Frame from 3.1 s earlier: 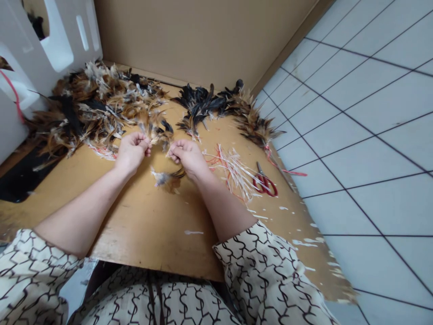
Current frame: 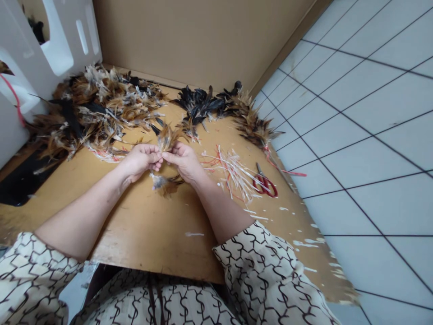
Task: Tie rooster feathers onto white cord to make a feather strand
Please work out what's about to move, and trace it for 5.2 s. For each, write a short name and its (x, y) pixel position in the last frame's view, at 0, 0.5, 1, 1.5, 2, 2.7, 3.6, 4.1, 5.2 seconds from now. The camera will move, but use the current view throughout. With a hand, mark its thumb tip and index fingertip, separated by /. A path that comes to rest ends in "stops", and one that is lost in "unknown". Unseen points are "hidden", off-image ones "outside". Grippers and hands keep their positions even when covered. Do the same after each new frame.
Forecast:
bunch of brown feathers: (168, 139) (176, 142) (178, 139) (177, 142) (179, 143) (175, 142) (173, 138) (181, 144) (177, 146)
short red-and-white cord: hidden hidden hidden hidden hidden hidden (203, 142) (171, 159) (167, 158)
left hand: (170, 156)/(163, 157) (171, 156)/(166, 158) (171, 155)/(165, 157) (173, 156)/(166, 159) (173, 157)/(167, 157) (169, 155)/(163, 154) (170, 153)/(163, 152) (177, 154)/(169, 155) (179, 153)/(168, 157)
right hand: (159, 153)/(165, 148) (162, 150)/(168, 152) (162, 148)/(168, 150) (163, 151)/(167, 153) (163, 151)/(169, 152) (198, 126)/(201, 131) (203, 146)/(205, 148) (168, 158)/(173, 159) (169, 159)/(166, 163)

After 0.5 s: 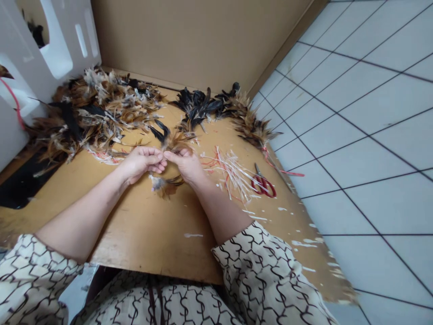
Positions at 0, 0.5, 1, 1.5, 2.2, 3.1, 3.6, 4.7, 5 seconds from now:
short red-and-white cord: hidden hidden hidden hidden hidden (201, 144) (170, 161) (165, 160) (166, 159)
right hand: (161, 152)/(167, 154) (160, 150)/(166, 152) (161, 153)/(165, 155) (162, 154)/(167, 154) (196, 128)/(198, 133) (201, 148)/(203, 150) (166, 159)/(171, 161) (167, 161)/(165, 165) (168, 161)/(168, 165)

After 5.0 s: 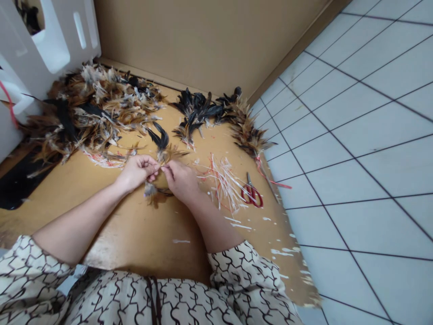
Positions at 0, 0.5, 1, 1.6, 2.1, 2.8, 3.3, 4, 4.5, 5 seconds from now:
short red-and-white cord: (160, 166) (159, 165) (158, 166) (157, 169) (159, 168) (159, 170) (157, 168) (156, 165) (161, 167) (160, 177)
left hand: (168, 169)/(159, 169) (153, 165)/(154, 169) (154, 174)/(154, 180) (153, 169)/(153, 171) (163, 166)/(157, 168) (157, 170)/(155, 174) (159, 166)/(157, 168) (162, 167)/(156, 168) (162, 173)/(160, 170) (160, 177)/(161, 175)
right hand: (162, 167)/(162, 170) (161, 166)/(164, 172) (159, 172)/(157, 178) (159, 174)/(161, 183) (159, 171)/(161, 173) (160, 168)/(163, 177) (156, 170)/(158, 178) (158, 166)/(159, 173) (162, 163)/(162, 169) (162, 177)/(159, 175)

